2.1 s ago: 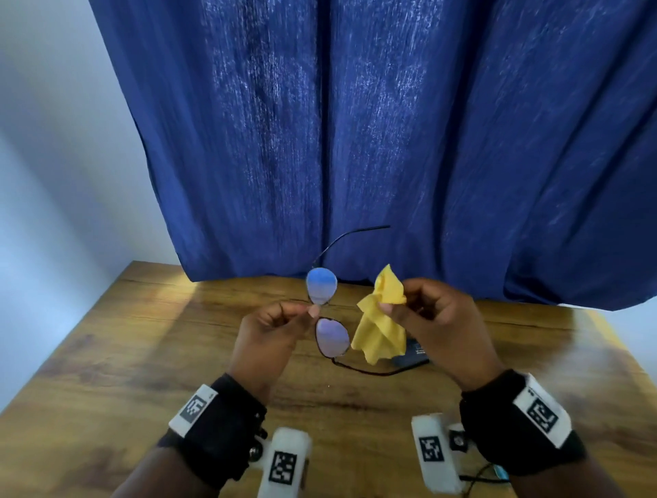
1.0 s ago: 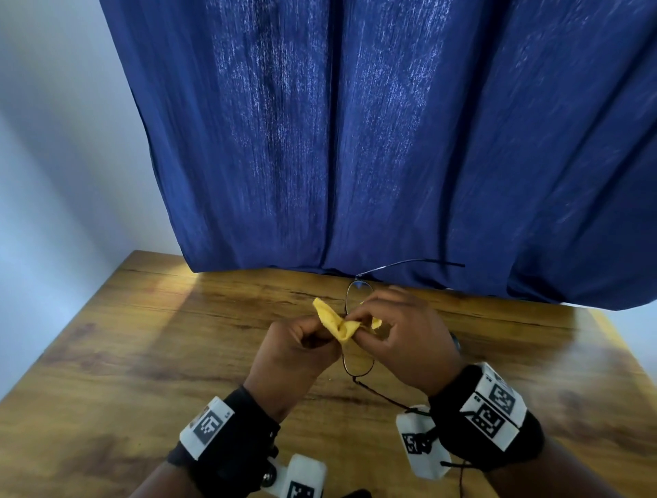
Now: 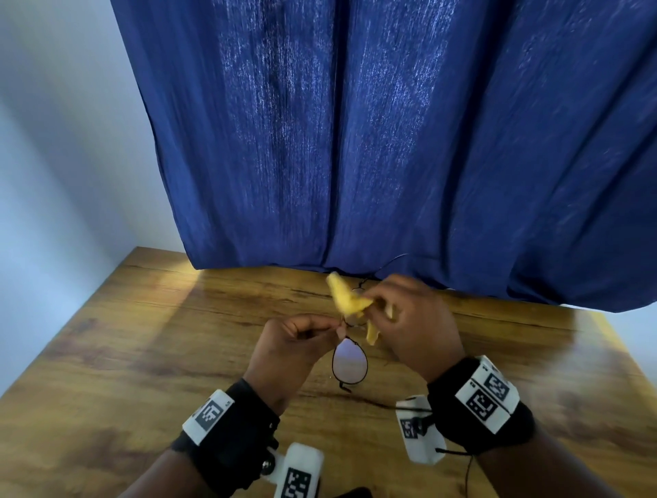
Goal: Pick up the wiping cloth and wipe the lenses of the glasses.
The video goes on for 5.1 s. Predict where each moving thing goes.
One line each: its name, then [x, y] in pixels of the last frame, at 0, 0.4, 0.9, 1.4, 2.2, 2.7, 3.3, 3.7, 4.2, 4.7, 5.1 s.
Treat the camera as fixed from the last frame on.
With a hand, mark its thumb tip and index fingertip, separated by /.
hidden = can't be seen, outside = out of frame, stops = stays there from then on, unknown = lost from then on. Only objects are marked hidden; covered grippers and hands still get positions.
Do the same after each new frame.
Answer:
thin-framed eyeglasses: [350, 331] [345, 330] [337, 321] [350, 318] [345, 310] [350, 310] [349, 320] [370, 341] [377, 355] [376, 370] [344, 348]
yellow wiping cloth: [355, 304] [349, 313] [334, 360] [369, 338] [348, 347] [351, 352] [393, 370] [436, 445] [431, 439] stops
left hand: [341, 329]/[345, 322] [331, 325]/[336, 319] [318, 322]/[324, 320] [336, 311]/[346, 314] [335, 304]/[334, 299] [340, 304]/[340, 303] [339, 313]/[343, 312] [365, 332]/[366, 327] [373, 345]/[373, 341] [371, 362]/[373, 359] [301, 326]/[320, 337]
right hand: [361, 308]/[358, 302] [357, 312]/[354, 305] [336, 346]/[326, 339] [370, 320]/[362, 323] [387, 303]/[346, 315] [383, 308]/[347, 322] [409, 353]/[400, 353] [444, 390]/[433, 383] [453, 420]/[455, 398] [422, 343]/[417, 316] [385, 334]/[384, 325]

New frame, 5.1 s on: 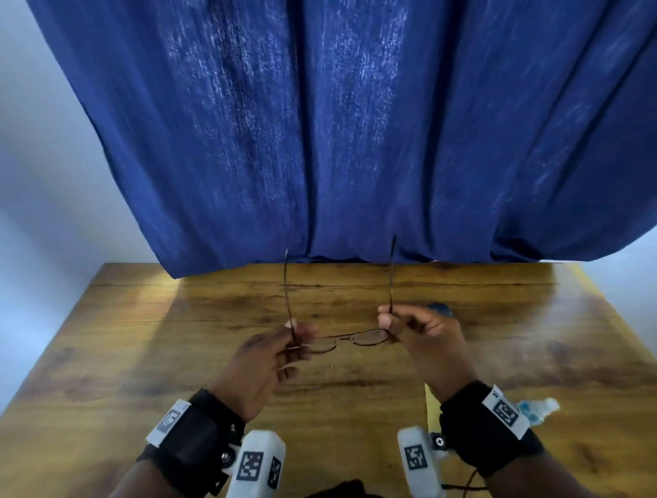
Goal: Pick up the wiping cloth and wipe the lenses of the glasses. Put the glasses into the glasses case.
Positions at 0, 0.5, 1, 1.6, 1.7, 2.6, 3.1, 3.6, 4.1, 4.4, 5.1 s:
thin-framed eyeglasses: [344, 339] [341, 343] [362, 352] [357, 395] [357, 396] [353, 394] [353, 394] [353, 394] [353, 394] [344, 393] [294, 330]
dark blue glasses case: [436, 311] [436, 311] [436, 311] [436, 311] [436, 311] [348, 320] [274, 341] [288, 339] [268, 345] [272, 352] [293, 328]
left hand: [297, 325]/[317, 332] [294, 342]/[306, 328] [321, 350]/[333, 342] [323, 395]/[325, 397] [321, 395]/[322, 393] [303, 343]/[302, 342] [269, 333]/[277, 333] [278, 372]/[264, 316] [267, 384]/[221, 332] [271, 392]/[223, 340] [299, 369]/[249, 307]
right hand: [383, 319]/[381, 311] [384, 324]/[391, 301] [404, 346]/[394, 342] [395, 390]/[393, 391] [395, 390]/[393, 391] [341, 317]/[338, 314] [282, 333]/[277, 320] [304, 299]/[298, 305] [357, 370]/[358, 373] [352, 395]/[356, 395] [323, 332]/[321, 329]

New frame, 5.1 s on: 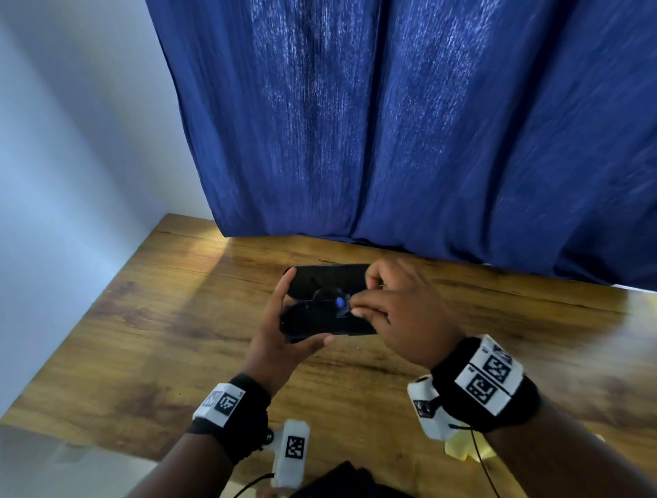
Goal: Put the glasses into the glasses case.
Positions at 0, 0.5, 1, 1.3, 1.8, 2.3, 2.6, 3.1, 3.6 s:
thin-framed eyeglasses: [328, 304] [338, 311] [351, 300] [359, 295] hidden hidden hidden hidden hidden
dark blue glasses case: [328, 301] [343, 296] [351, 284] [361, 279] [372, 297] [377, 312] [390, 315] [432, 313] [460, 330]
left hand: [327, 342]/[289, 273] [348, 338]/[305, 260] [349, 325]/[303, 252] [353, 321]/[297, 244] [367, 321]/[338, 281] [362, 318]/[349, 298] [380, 320]/[361, 301] [430, 320]/[427, 298] [444, 341]/[445, 304]
right hand: [357, 311]/[355, 307] [355, 318]/[354, 320] [389, 277]/[392, 244] [384, 324]/[418, 234] [405, 314]/[411, 275] [389, 327]/[385, 293] [399, 330]/[397, 293] [438, 329]/[435, 293] [471, 351]/[468, 321]

